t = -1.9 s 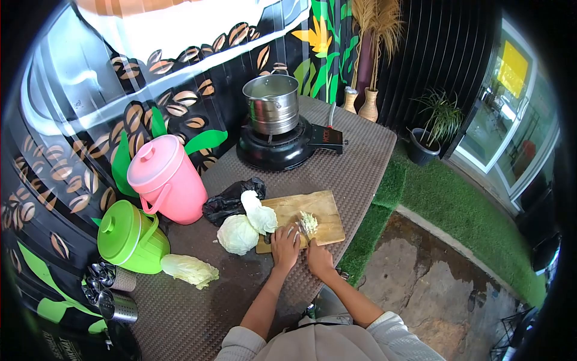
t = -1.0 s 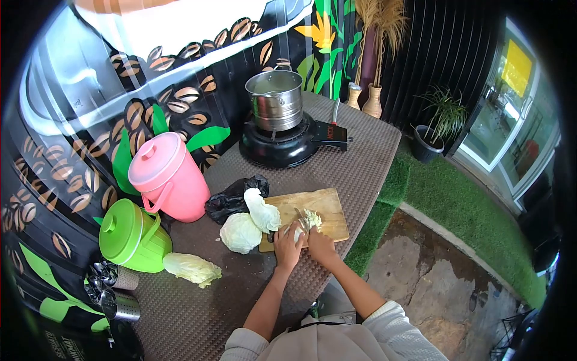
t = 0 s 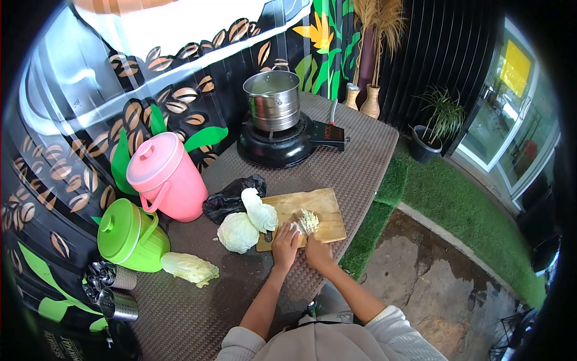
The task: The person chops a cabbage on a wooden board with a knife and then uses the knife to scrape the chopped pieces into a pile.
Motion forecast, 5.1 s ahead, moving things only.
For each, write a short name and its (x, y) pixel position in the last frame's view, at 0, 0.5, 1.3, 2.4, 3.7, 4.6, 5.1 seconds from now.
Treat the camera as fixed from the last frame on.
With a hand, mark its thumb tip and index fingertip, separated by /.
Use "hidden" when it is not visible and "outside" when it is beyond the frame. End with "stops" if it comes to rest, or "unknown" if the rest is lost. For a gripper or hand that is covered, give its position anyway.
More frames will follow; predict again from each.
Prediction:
right hand: (309, 247)/(312, 241) (311, 235)/(317, 233) (309, 243)/(316, 241) (306, 243)/(313, 241) (309, 249)/(313, 242) stops

